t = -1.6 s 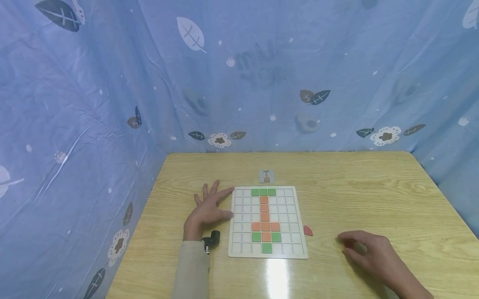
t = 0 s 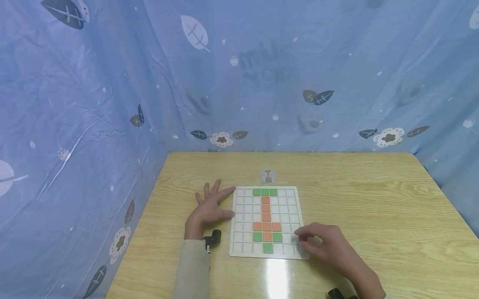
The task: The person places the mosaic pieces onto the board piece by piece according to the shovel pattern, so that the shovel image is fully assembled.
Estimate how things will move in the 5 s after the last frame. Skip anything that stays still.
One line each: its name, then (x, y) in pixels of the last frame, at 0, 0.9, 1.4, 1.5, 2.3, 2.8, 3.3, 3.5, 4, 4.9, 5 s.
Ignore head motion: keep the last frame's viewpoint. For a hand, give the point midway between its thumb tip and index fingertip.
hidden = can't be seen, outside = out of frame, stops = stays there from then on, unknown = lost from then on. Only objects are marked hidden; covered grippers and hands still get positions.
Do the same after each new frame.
right hand: (302, 242) (277, 251) (276, 251) (276, 251) (294, 234) (308, 229) (312, 228) (315, 226) (316, 223) (306, 224) (307, 224)

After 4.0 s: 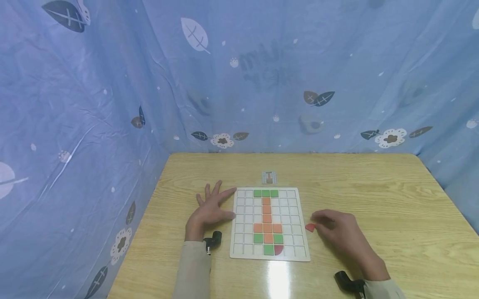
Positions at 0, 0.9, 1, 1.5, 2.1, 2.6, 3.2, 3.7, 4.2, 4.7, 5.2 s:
red quarter-circle mosaic piece: (310, 228) (311, 227) (311, 227) (312, 226) (313, 225) (308, 226) (293, 230) (272, 238) (260, 246) (258, 249) (257, 248)
right hand: (317, 224) (307, 226) (308, 225) (314, 228) (316, 227) (312, 229) (298, 232) (276, 242) (262, 250) (258, 253) (256, 252)

